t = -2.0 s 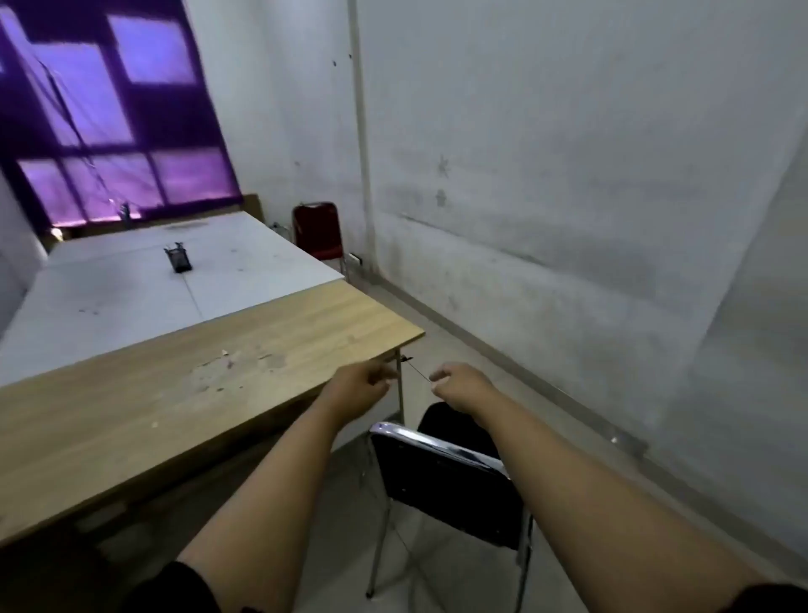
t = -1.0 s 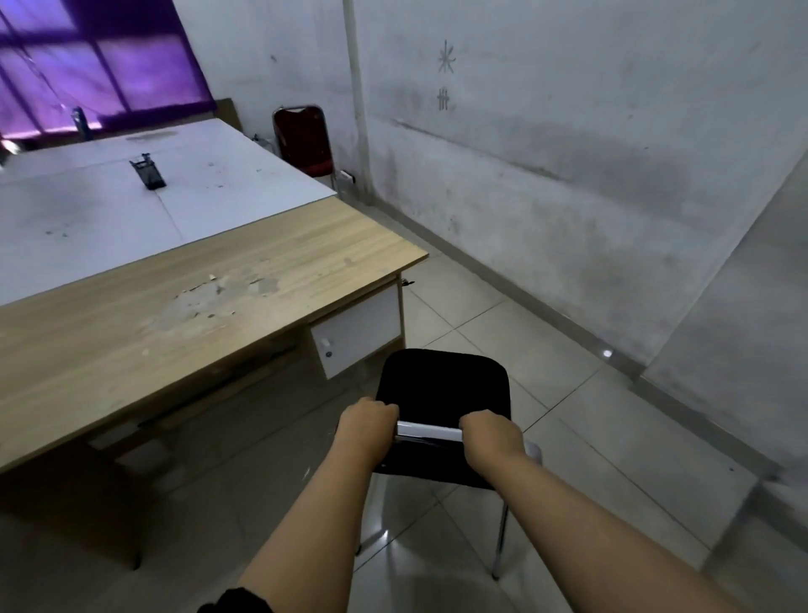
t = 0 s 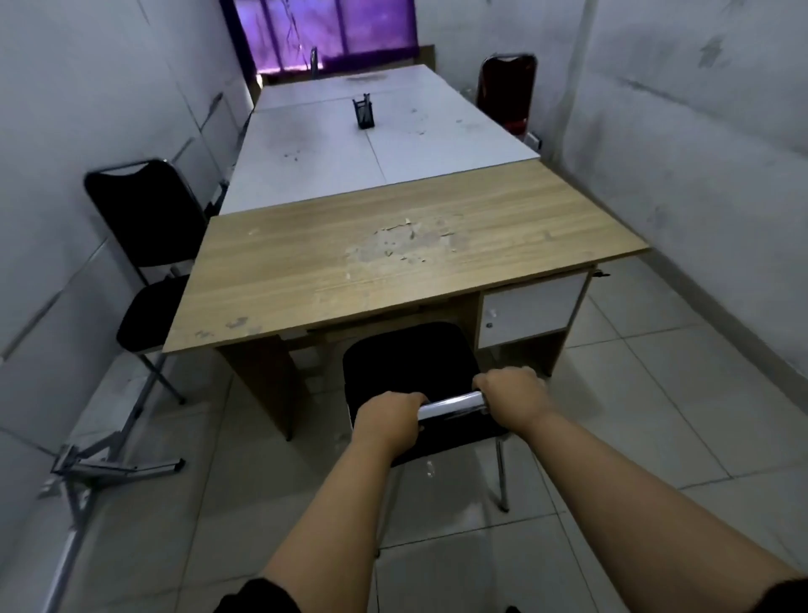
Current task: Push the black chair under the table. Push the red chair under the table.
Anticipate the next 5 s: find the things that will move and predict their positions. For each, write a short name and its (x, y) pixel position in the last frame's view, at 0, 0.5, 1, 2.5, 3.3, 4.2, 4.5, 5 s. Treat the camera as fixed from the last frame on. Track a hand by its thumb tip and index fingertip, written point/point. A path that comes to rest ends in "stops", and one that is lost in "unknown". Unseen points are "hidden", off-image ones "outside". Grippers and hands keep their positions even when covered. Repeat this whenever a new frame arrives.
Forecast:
black chair with chrome frame: (427, 398) (423, 339) (410, 310) hidden hidden hidden hidden hidden
left hand: (417, 419)/(426, 396) (392, 333)/(397, 323) (382, 304)/(391, 295) (654, 139)/(655, 140) (658, 100)/(659, 99) (566, 57)/(569, 55) (551, 51)/(554, 48) (520, 46)/(519, 44)
right hand: (488, 404)/(480, 393) (455, 319)/(450, 317) (442, 290)/(435, 289) (701, 152)/(693, 157) (689, 95)/(681, 99) (591, 52)/(586, 54) (571, 46)/(566, 48) (536, 49)/(531, 48)

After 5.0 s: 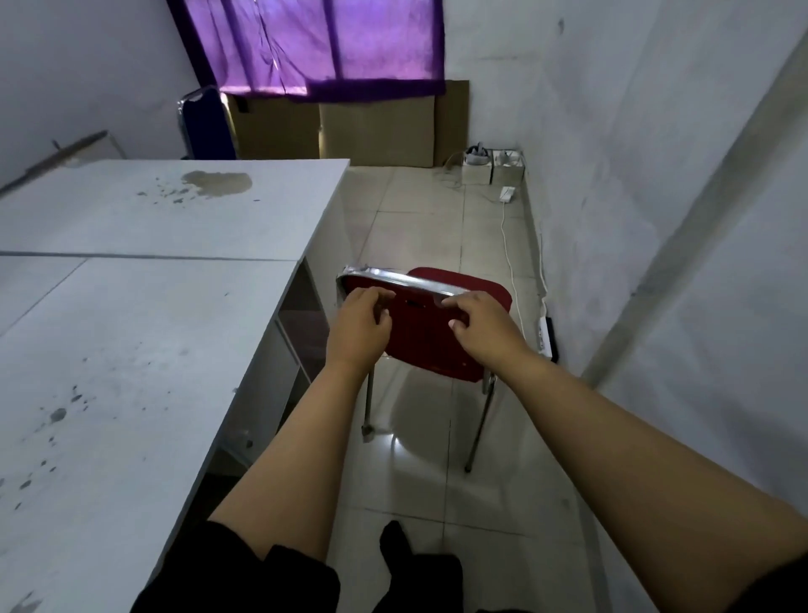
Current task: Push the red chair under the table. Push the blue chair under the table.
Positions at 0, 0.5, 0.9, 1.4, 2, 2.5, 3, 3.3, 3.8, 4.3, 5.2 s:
red chair with chrome frame: (423, 326) (428, 317) (422, 341) (407, 461) outside outside outside outside (196, 590) (198, 593) hidden
left hand: (384, 310)/(391, 295) (382, 277)/(383, 272) (369, 310)/(366, 307) (378, 524)/(370, 491) outside outside outside outside outside (104, 585)/outside (295, 218)/(302, 222)
right hand: (452, 322)/(443, 306) (437, 301)/(435, 293) (434, 335)/(434, 326) (465, 519)/(455, 489) outside outside outside outside (155, 565)/(144, 576) (188, 531)/(155, 500) (333, 204)/(334, 202)

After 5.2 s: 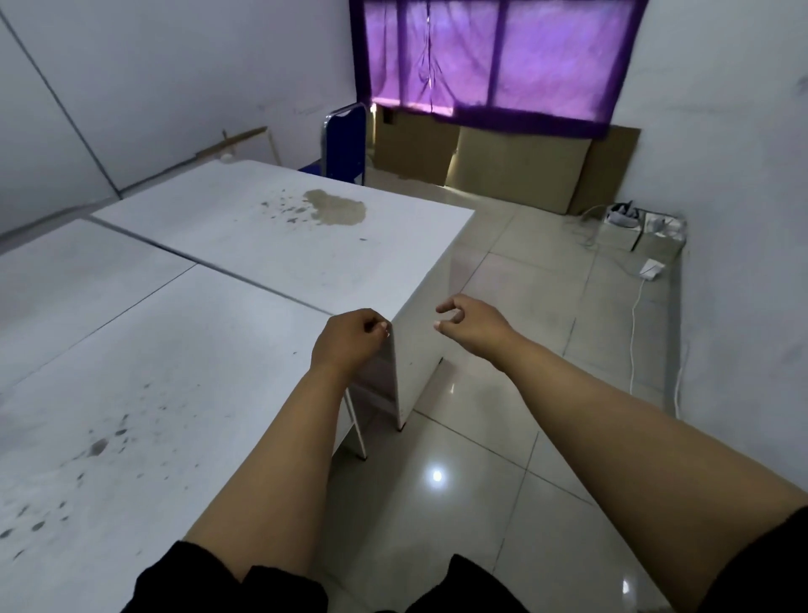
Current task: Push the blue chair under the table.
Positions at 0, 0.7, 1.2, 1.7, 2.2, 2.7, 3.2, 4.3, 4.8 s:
blue chair with chrome frame: (342, 147) (342, 147) (342, 147) (342, 147) (342, 147) (342, 147) (345, 133) (380, 142) (409, 149)
left hand: (381, 325)/(389, 330) (445, 179)/(451, 181) (475, 148)/(478, 148) (460, 129)/(462, 128) (432, 105)/(433, 107) (399, 109)/(398, 110) (345, 113)/(338, 108) (392, 123)/(388, 127) (421, 132)/(418, 137)
right hand: (433, 320)/(437, 311) (474, 182)/(474, 180) (501, 140)/(499, 139) (480, 122)/(477, 122) (449, 99)/(444, 100) (416, 99)/(411, 101) (358, 106)/(348, 102) (394, 120)/(388, 120) (417, 130)/(415, 130)

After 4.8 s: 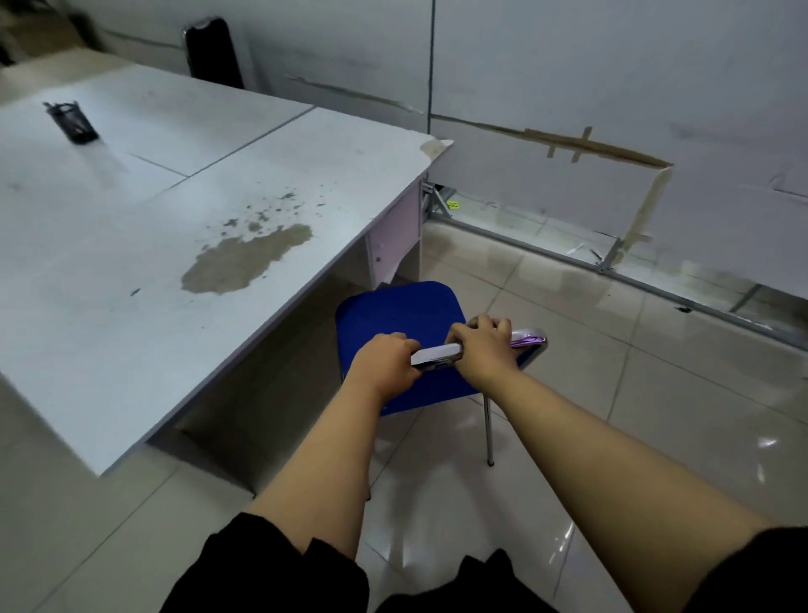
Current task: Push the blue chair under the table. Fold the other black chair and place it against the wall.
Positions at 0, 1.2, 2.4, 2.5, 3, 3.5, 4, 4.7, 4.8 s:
blue chair with chrome frame: (417, 350) (355, 309) (362, 255) (367, 249) (375, 236) hidden hidden hidden hidden
left hand: (426, 359)/(418, 357) (356, 299)/(359, 291) (337, 252)/(327, 255) (347, 243)/(335, 244) (436, 160)/(438, 162) (424, 101)/(427, 101) (410, 81)/(411, 82) (374, 78)/(374, 80) (362, 75)/(362, 77)
right hand: (455, 354)/(447, 346) (406, 268)/(395, 266) (386, 224)/(367, 216) (395, 217)/(376, 210) (470, 157)/(461, 156) (466, 91)/(457, 94) (441, 67)/(433, 70) (395, 63)/(390, 69) (384, 61)/(379, 67)

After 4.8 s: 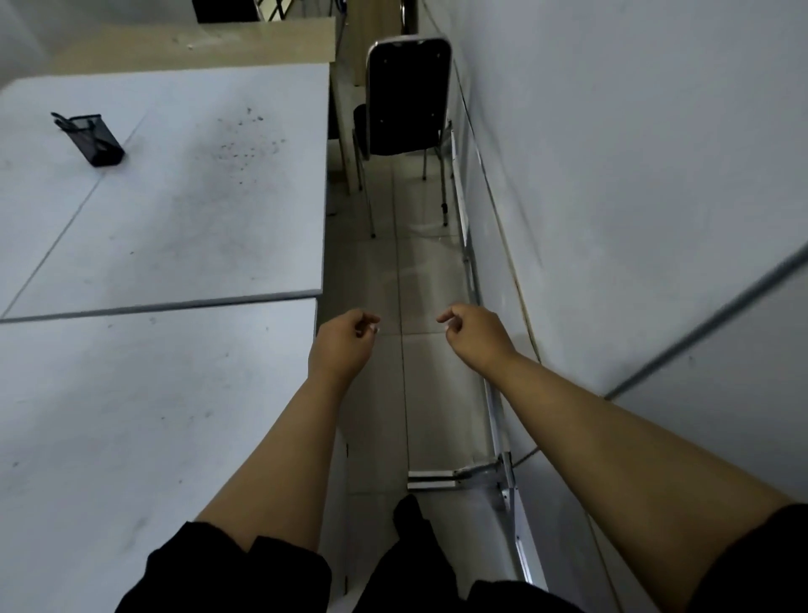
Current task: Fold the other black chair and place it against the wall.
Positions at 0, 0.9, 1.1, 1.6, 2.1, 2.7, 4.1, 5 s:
second black chair with chrome frame: (405, 105) (405, 105) (405, 105) (405, 105) (397, 83) (396, 98) (401, 178) (410, 194)
left hand: (370, 325)/(376, 322) (362, 129)/(367, 127) (364, 100)/(368, 98) (371, 58)/(372, 51) (381, 50)/(381, 45) (379, 66)/(380, 65) (405, 165)/(409, 163) (395, 168)/(395, 171)
right hand: (454, 322)/(441, 320) (410, 129)/(402, 130) (405, 106)/(398, 107) (401, 62)/(401, 57) (406, 42)/(402, 41) (399, 59)/(403, 56) (437, 138)/(464, 113) (453, 135)/(487, 150)

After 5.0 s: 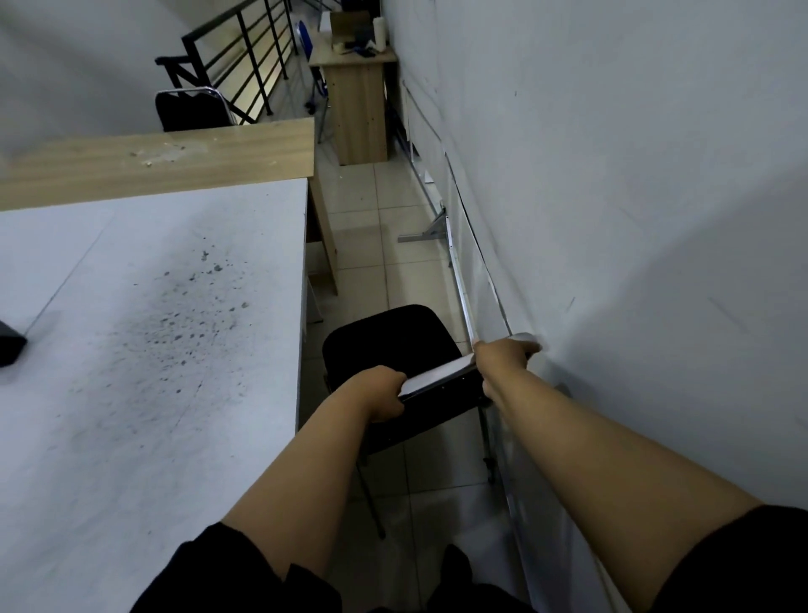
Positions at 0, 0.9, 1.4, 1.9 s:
second black chair with chrome frame: (414, 379) (340, 389) (340, 376) (334, 369)
left hand: (396, 404)/(395, 399) (342, 403)/(325, 387) (343, 319)/(320, 286) (331, 280)/(316, 273)
right hand: (477, 339)/(525, 350) (342, 321)/(359, 312) (329, 272)/(328, 269) (326, 248)/(332, 263)

